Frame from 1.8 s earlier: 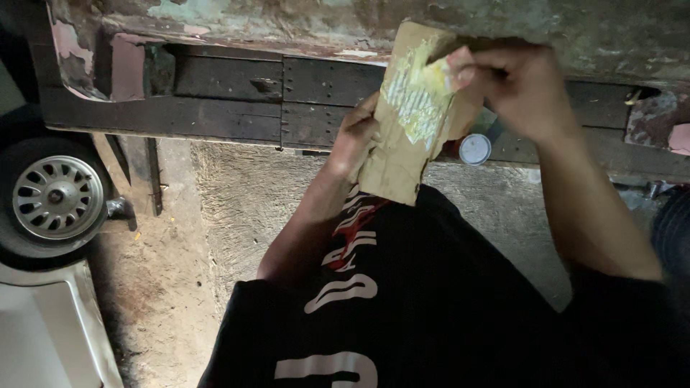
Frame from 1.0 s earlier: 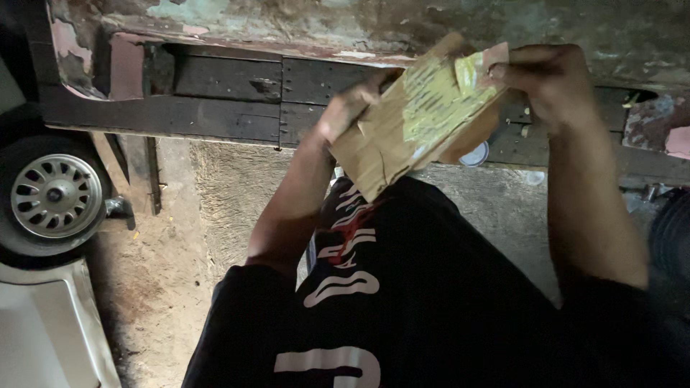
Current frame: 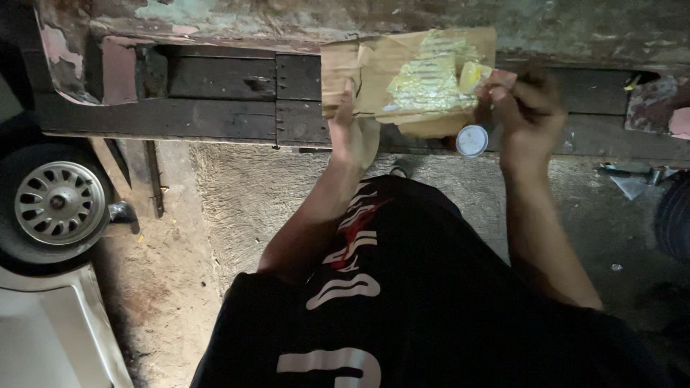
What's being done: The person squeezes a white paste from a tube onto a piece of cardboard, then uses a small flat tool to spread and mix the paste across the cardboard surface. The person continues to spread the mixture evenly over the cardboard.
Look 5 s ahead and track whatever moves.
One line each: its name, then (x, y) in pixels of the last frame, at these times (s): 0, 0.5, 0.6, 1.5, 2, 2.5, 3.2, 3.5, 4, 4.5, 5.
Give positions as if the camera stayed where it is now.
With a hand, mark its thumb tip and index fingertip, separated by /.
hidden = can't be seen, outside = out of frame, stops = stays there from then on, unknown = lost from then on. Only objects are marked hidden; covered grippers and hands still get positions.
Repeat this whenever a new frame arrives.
brown cardboard piece with yellow paste: (412, 80) (423, 104) (426, 106) (451, 110) (454, 111) (457, 116) (451, 118) (448, 120) (425, 114) (390, 66) (401, 72)
small flat red spreader card: (485, 80) (497, 46) (507, 31) (511, 60) (520, 63) (522, 70) (517, 75) (516, 80) (528, 56) outside (531, 3)
left hand: (355, 87)/(366, 69) (366, 83)/(370, 74) (362, 74)/(371, 61) (373, 51)/(395, 20) (373, 52)/(394, 27) (371, 52)/(387, 35) (363, 64)/(385, 53) (361, 63)/(378, 50) (331, 49)/(344, 49) (309, 57)/(328, 43) (332, 78)/(355, 56)
right hand: (497, 95)/(497, 84) (522, 48)/(521, 43) (533, 36)/(534, 36) (515, 78)/(537, 69) (525, 79)/(544, 80) (511, 88)/(538, 90) (526, 96)/(543, 98) (518, 106)/(542, 92) (544, 70)/(557, 73) (590, 4)/outside (551, 45)/(564, 8)

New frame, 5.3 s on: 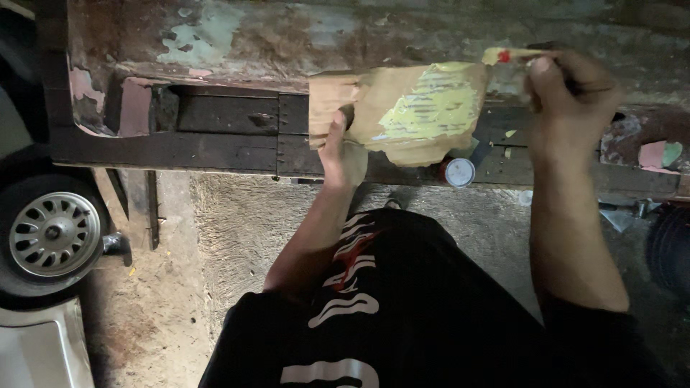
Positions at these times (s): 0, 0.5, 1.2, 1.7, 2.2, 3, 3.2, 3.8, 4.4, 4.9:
brown cardboard piece with yellow paste: (399, 112) (418, 130) (415, 162) (427, 160) (430, 161) (423, 160) (422, 160) (405, 153) (384, 112) (390, 134)
small flat red spreader card: (512, 55) (493, 73) (466, 115) (468, 117) (470, 119) (476, 101) (465, 107) (491, 106) (529, 76) (518, 98)
left hand: (337, 117)/(354, 100) (350, 99)/(348, 96) (374, 80)/(390, 77) (372, 89)/(386, 75) (368, 83)/(381, 77) (367, 81)/(375, 75) (366, 77)/(369, 69) (344, 73)/(360, 65) (313, 103)/(319, 96) (343, 139)/(324, 130)
right hand: (538, 67)/(538, 58) (528, 79)/(534, 70) (472, 112)/(495, 120) (475, 124)/(493, 123) (473, 134)/(492, 124) (484, 107)/(503, 110) (475, 110)/(493, 116) (506, 106)/(510, 105) (555, 82)/(563, 51) (540, 101)/(542, 81)

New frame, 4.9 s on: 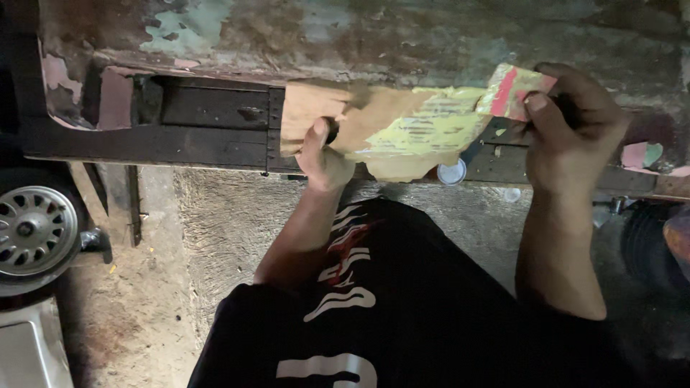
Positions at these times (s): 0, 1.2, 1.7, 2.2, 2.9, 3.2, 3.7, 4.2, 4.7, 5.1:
brown cardboard piece with yellow paste: (388, 127) (369, 125) (365, 130) (372, 131) (375, 123) (377, 125) (382, 127) (386, 112) (389, 128) (380, 125)
small flat red spreader card: (515, 93) (482, 86) (468, 83) (458, 86) (447, 74) (442, 81) (441, 82) (445, 109) (425, 116) (431, 102)
left hand: (340, 132)/(323, 121) (350, 129)/(311, 123) (338, 139)/(322, 128) (333, 144)/(338, 130) (330, 120)/(348, 115) (329, 127)/(345, 119) (331, 127)/(344, 120) (327, 108)/(344, 93) (338, 121)/(347, 105) (328, 125)/(339, 111)
right hand: (537, 97)/(539, 77) (507, 83)/(502, 75) (490, 79)/(490, 68) (479, 79)/(478, 66) (468, 68)/(467, 53) (461, 84)/(461, 66) (465, 76)/(460, 62) (466, 109)/(466, 87) (442, 117)/(429, 102) (444, 103)/(439, 93)

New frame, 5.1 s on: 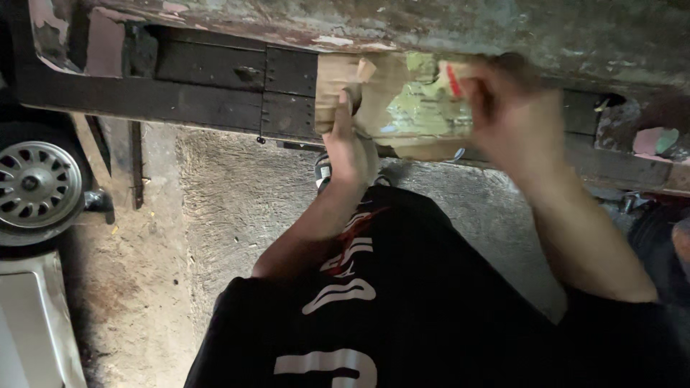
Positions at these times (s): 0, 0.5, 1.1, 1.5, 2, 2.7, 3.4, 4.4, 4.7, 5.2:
brown cardboard piece with yellow paste: (397, 102) (405, 104) (421, 106) (419, 97) (415, 88) (404, 91) (421, 99) (432, 127) (430, 120) (432, 108)
small flat red spreader card: (457, 80) (457, 83) (495, 71) (528, 57) (514, 53) (465, 66) (470, 73) (466, 94) (465, 89) (470, 84)
left hand: (341, 99)/(354, 84) (351, 95)/(370, 78) (383, 117)/(395, 103) (374, 119)/(374, 97) (371, 111)/(370, 88) (378, 106)/(379, 81) (391, 106)/(387, 83) (401, 91)/(407, 86) (410, 63)/(416, 67) (409, 43)/(404, 44)
right hand: (472, 82)/(467, 70) (479, 85)/(475, 76) (522, 74)/(510, 64) (561, 60)/(551, 55) (537, 54)/(535, 42) (479, 64)/(481, 54) (489, 65)/(487, 56) (473, 86)/(468, 81) (479, 83)/(484, 71) (486, 86)/(487, 73)

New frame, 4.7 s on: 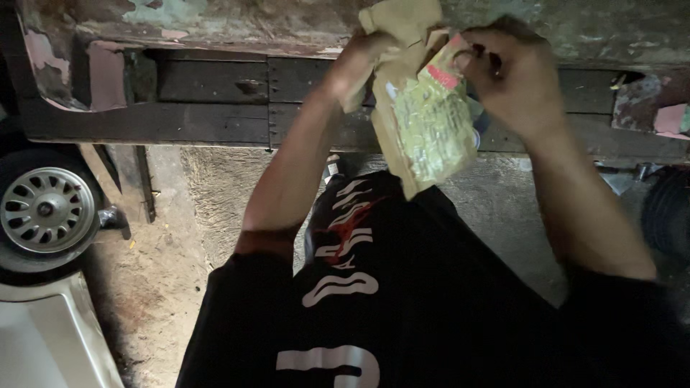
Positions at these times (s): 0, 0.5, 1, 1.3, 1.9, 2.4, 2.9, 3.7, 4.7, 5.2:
brown cardboard piece with yellow paste: (420, 102) (420, 90) (431, 86) (433, 88) (427, 101) (425, 106) (422, 98) (426, 96) (421, 96) (416, 85)
small flat red spreader card: (446, 66) (454, 61) (466, 66) (464, 62) (448, 55) (437, 80) (446, 60) (448, 51) (439, 56) (426, 85)
left hand: (393, 46)/(400, 50) (386, 25)/(386, 27) (388, 89)/(398, 75) (389, 85)/(400, 75) (400, 84)/(411, 69) (402, 83)/(417, 74) (390, 90)/(398, 76) (385, 95)/(393, 81) (384, 89)/(393, 74) (377, 82)/(385, 63)
right hand: (460, 58)/(464, 45) (470, 60)/(471, 47) (482, 63)/(484, 52) (484, 59)/(486, 44) (462, 48)/(460, 35) (455, 61)/(453, 51) (466, 62)/(468, 55) (463, 38)/(461, 35) (448, 36)/(439, 30) (444, 77)/(441, 62)

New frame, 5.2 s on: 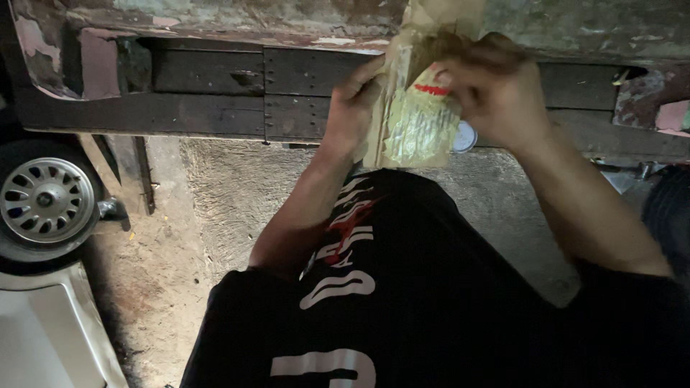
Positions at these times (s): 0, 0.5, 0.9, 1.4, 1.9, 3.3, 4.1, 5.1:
brown cardboard piece with yellow paste: (423, 82) (416, 78) (415, 72) (415, 72) (408, 71) (427, 94) (423, 107) (400, 82)
small flat red spreader card: (433, 83) (447, 57) (450, 52) (475, 32) (456, 59) (434, 85) (415, 105) (415, 100)
left hand: (383, 78)/(391, 59) (380, 76)/(387, 55) (373, 71)/(376, 48) (367, 74)/(376, 55) (360, 77)/(373, 56) (390, 86)/(399, 73) (390, 88)/(405, 83) (359, 88)/(369, 69)
right hand: (453, 75)/(450, 60) (466, 47)/(462, 46) (470, 43)/(461, 36) (510, 30)/(503, 20) (477, 48)/(479, 45) (445, 74)/(444, 63) (413, 97)/(410, 91) (425, 92)/(425, 78)

